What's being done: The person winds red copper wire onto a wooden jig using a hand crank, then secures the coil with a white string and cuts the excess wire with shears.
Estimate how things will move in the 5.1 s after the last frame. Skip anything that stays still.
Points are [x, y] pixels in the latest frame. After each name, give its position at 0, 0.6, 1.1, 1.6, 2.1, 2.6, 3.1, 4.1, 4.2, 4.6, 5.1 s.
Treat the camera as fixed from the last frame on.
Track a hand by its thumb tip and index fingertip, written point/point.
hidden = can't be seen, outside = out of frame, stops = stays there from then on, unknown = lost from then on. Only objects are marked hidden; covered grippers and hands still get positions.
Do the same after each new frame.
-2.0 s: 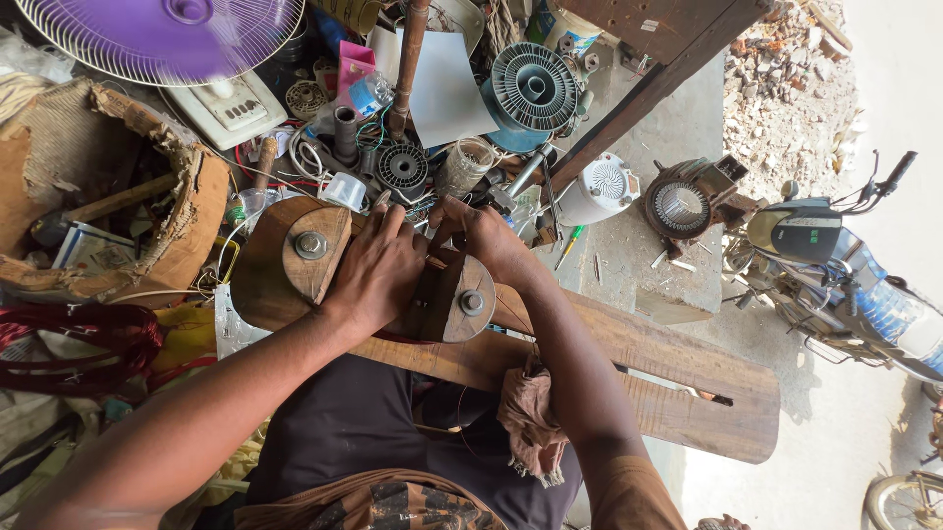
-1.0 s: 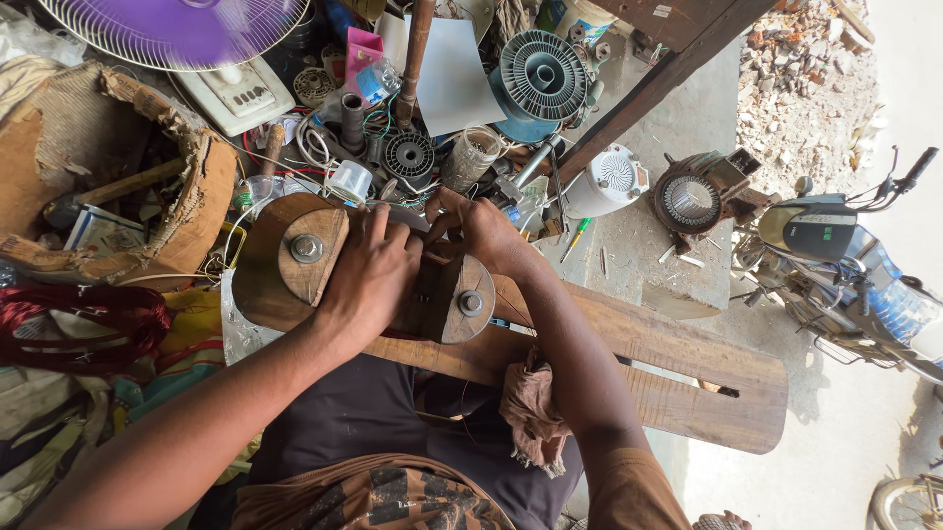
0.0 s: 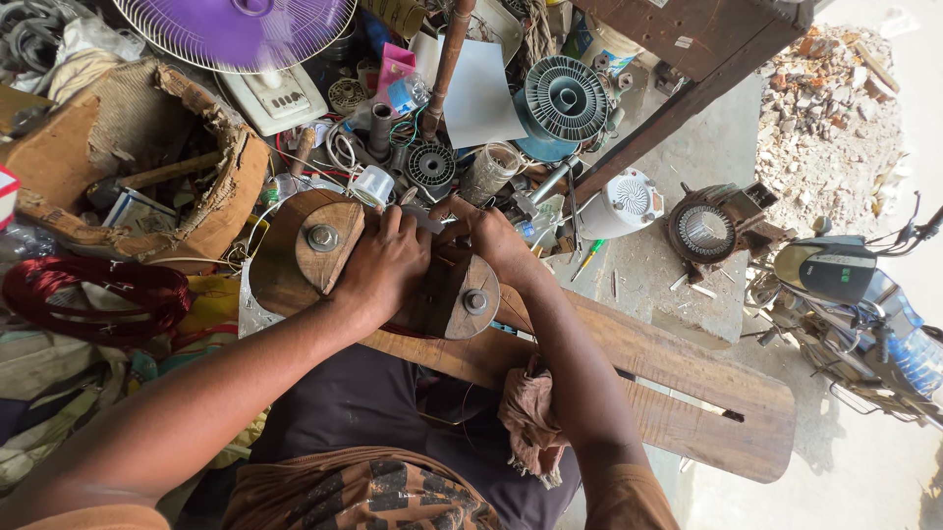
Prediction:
wooden winding jig: [504, 333] [512, 339] [517, 341] stops
white string: [450, 260] [451, 266] [456, 270] hidden hidden hidden hidden hidden hidden hidden [430, 270]
left hand: [401, 266]/[409, 238] [403, 280]/[422, 263] [436, 278]/[431, 270] [428, 264]/[419, 264] [426, 256]/[423, 250] [431, 262]/[428, 211] [436, 274]/[430, 224] [438, 259]/[427, 243] [438, 265]/[428, 244] [441, 265]/[424, 248] [397, 304]/[412, 295]
right hand: [448, 255]/[438, 215] [449, 263]/[441, 220] [458, 263]/[445, 219] [473, 267]/[471, 253] [439, 268]/[442, 237] [448, 265]/[464, 236] [449, 267]/[450, 255] [454, 265]/[450, 258] [454, 264]/[451, 257] [450, 266]/[447, 260] [442, 258]/[444, 250]

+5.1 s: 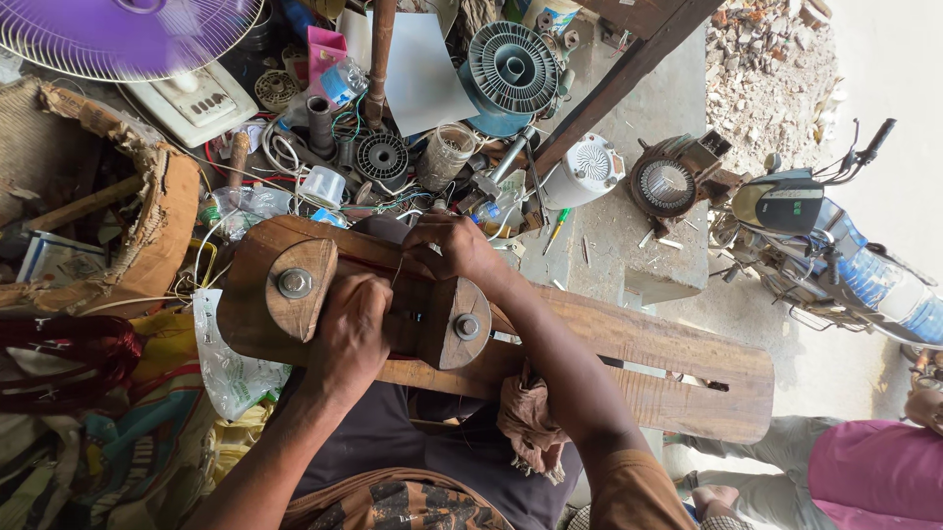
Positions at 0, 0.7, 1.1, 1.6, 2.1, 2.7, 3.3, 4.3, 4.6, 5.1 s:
white string: [398, 269] [408, 259] [406, 256] [404, 251] [401, 246] [382, 283] hidden [391, 265] [398, 262] [398, 269]
red copper wire coil: [401, 355] [396, 355] [393, 354] [384, 352] [368, 354] stops
left hand: [369, 310]/[383, 299] [368, 292]/[386, 237] [380, 280]/[393, 250] [401, 244]/[412, 237] [409, 242]/[417, 221] [363, 285]/[377, 266] [360, 282]/[372, 261] [392, 252]/[388, 249] [393, 264]/[393, 257] [400, 255]/[395, 249]
right hand: [409, 254]/[409, 246] [417, 254]/[420, 244] [406, 259]/[402, 249] [403, 263]/[401, 248] [396, 260]/[397, 236] [401, 282]/[395, 271] [393, 288]/[384, 283] [412, 274]/[416, 254] [407, 253]/[420, 239] [403, 266]/[418, 233]

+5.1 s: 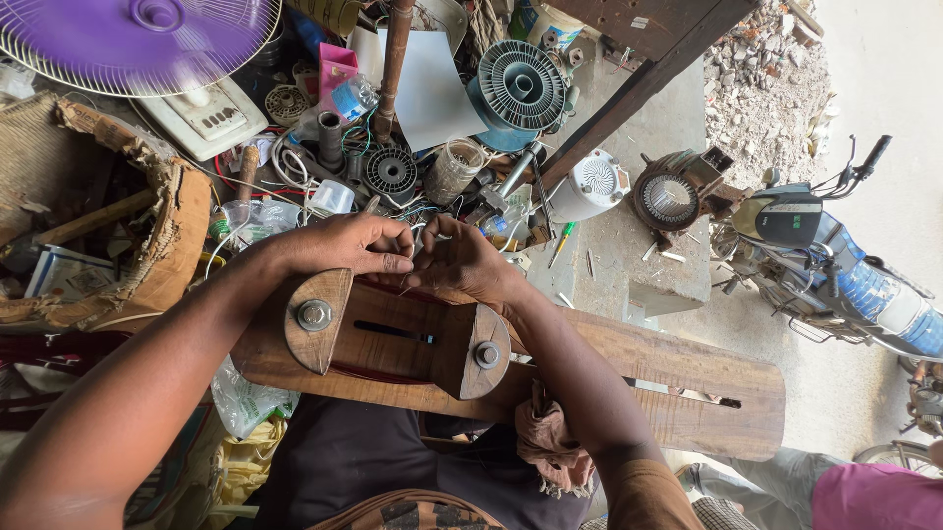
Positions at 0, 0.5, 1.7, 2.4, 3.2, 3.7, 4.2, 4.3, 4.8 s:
white string: [408, 284] [408, 282] [409, 285] [408, 281] [407, 277] [401, 300] [393, 307] stops
red copper wire coil: [380, 375] [381, 373] [381, 373] [380, 373] [390, 372] [420, 292] [413, 296] stops
left hand: [410, 270]/[405, 263] [400, 284]/[396, 257] [397, 278]/[389, 251] [394, 289]/[396, 276] [399, 265]/[393, 265] [409, 275]/[406, 270] [414, 281]/[403, 277] [413, 289]/[403, 284] [374, 279]/[387, 283]
right hand: [413, 281]/[428, 248] [418, 280]/[412, 270] [417, 281]/[409, 271] [416, 272]/[410, 271] [424, 302]/[430, 289] [360, 412]/[363, 405] [374, 363]/[373, 374] [366, 371]/[369, 383] [362, 364]/[367, 373]

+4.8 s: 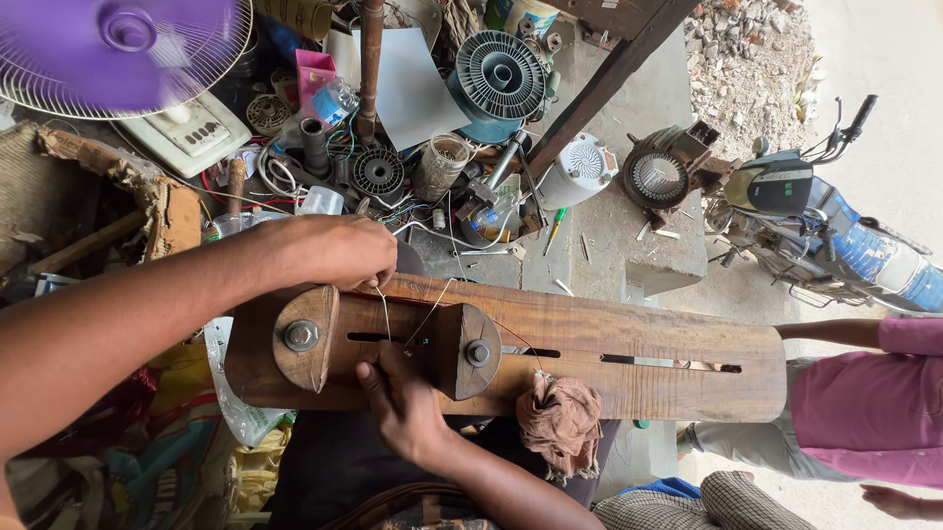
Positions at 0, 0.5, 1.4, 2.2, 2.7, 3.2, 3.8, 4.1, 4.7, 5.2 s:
white string: [386, 312] [393, 316] [406, 324] [409, 325] [408, 325] [397, 321] [397, 327] [402, 331] stops
red copper wire coil: [407, 300] [406, 303] [415, 303] [423, 307] [422, 306] [426, 307] [411, 305] [416, 308] [419, 307] [427, 308]
left hand: [369, 280]/[383, 283] [405, 281]/[392, 288] [383, 317]/[391, 311] [383, 317]/[388, 315] [387, 315]/[390, 303] [377, 333]/[395, 314] [381, 303]/[380, 298] [385, 318]/[389, 315] [378, 312]/[389, 318] [383, 313]/[397, 318]
right hand: [364, 365]/[369, 373] [364, 361]/[372, 365] [363, 369]/[369, 377] [373, 368]/[374, 380] [374, 366]/[375, 378] [371, 369]/[373, 381] [367, 369]/[370, 380] [367, 373]/[368, 383] [381, 371]/[380, 379] [393, 372]/[389, 379]

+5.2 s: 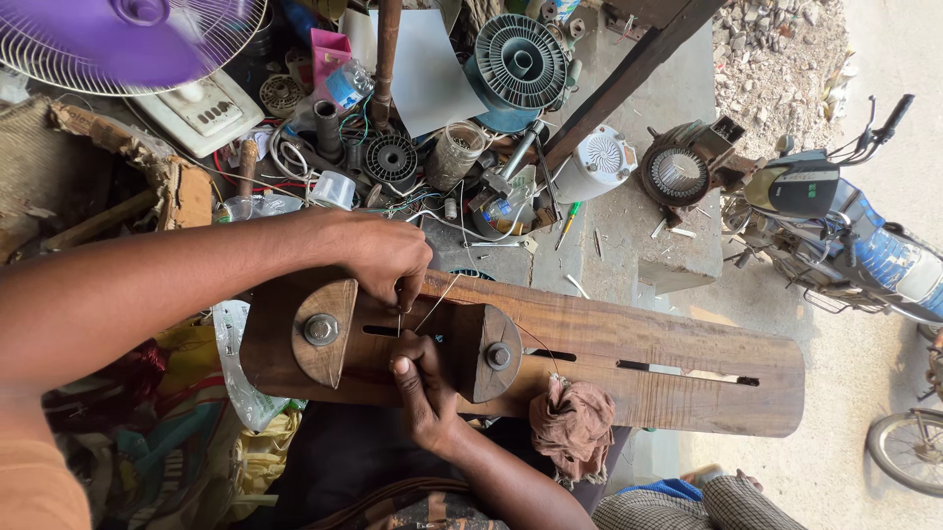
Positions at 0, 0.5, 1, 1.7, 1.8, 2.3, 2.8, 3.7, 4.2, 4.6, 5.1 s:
wooden winding jig: [525, 349] [524, 348] [522, 350] [522, 350] [522, 350] [522, 350] [520, 350] [521, 348] [523, 351] [524, 353] [554, 350]
red copper wire coil: [436, 299] [442, 296] [438, 298] [435, 297] [433, 297] [426, 300] [426, 296] [434, 296] [429, 299] [431, 304] [386, 387]
left hand: [391, 302]/[405, 308] [395, 305]/[396, 300] [390, 309]/[393, 301] [398, 309]/[405, 299] [401, 303]/[407, 291] [415, 279]/[407, 269] [425, 269]/[439, 257] [417, 291]/[412, 286] [424, 290]/[413, 286] [423, 299]/[415, 295] [371, 311]/[383, 290]
right hand: [400, 363]/[396, 369] [406, 356]/[401, 363] [404, 360]/[398, 366] [405, 359]/[398, 364] [405, 358]/[398, 364] [392, 350]/[391, 364] [391, 351]/[390, 361] [393, 337]/[390, 350] [387, 368]/[387, 379] [386, 373]/[388, 380] [437, 373]/[432, 340]

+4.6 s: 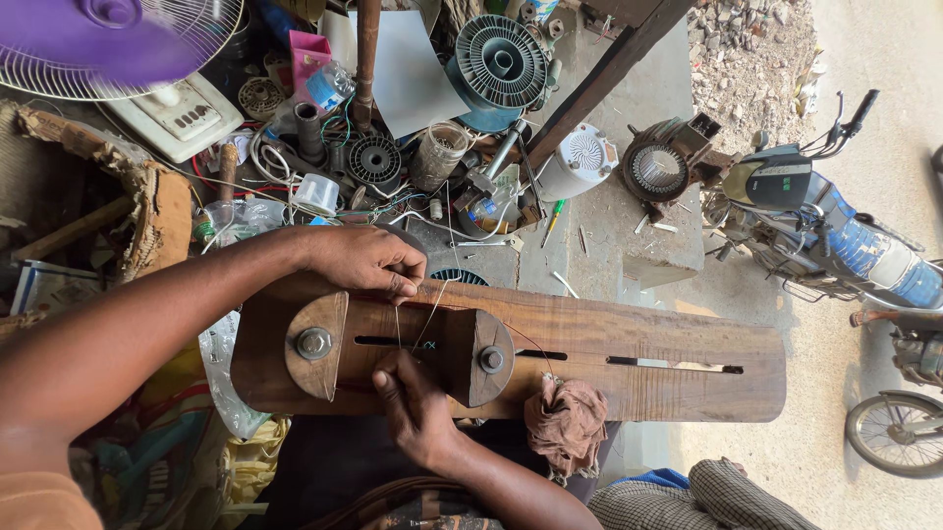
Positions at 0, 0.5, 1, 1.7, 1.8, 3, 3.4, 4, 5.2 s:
wooden winding jig: [513, 350] [543, 346] [508, 349] [489, 350] [488, 351] [501, 337] stops
white string: [401, 319] [395, 318] [414, 285] [388, 283] [386, 282] [411, 285] [411, 285] hidden hidden
red copper wire coil: [418, 305] [375, 389] [385, 390] [365, 390] [363, 390] [437, 358] stops
left hand: [411, 300]/[402, 296] [359, 313]/[370, 292] [389, 303]/[387, 287] [369, 309]/[368, 294] [365, 305]/[363, 291] [403, 372]/[397, 333] [578, 482]/[594, 425] [612, 422]/[628, 389] [552, 374]/[576, 353]
right hand: [375, 375]/[378, 382] [427, 372]/[420, 340] [500, 223]/[517, 176] [550, 286]/[556, 259] [550, 294]/[554, 268] [514, 357]/[526, 308] [634, 411]/[654, 371] [599, 422]/[596, 421] [522, 477]/[527, 455]

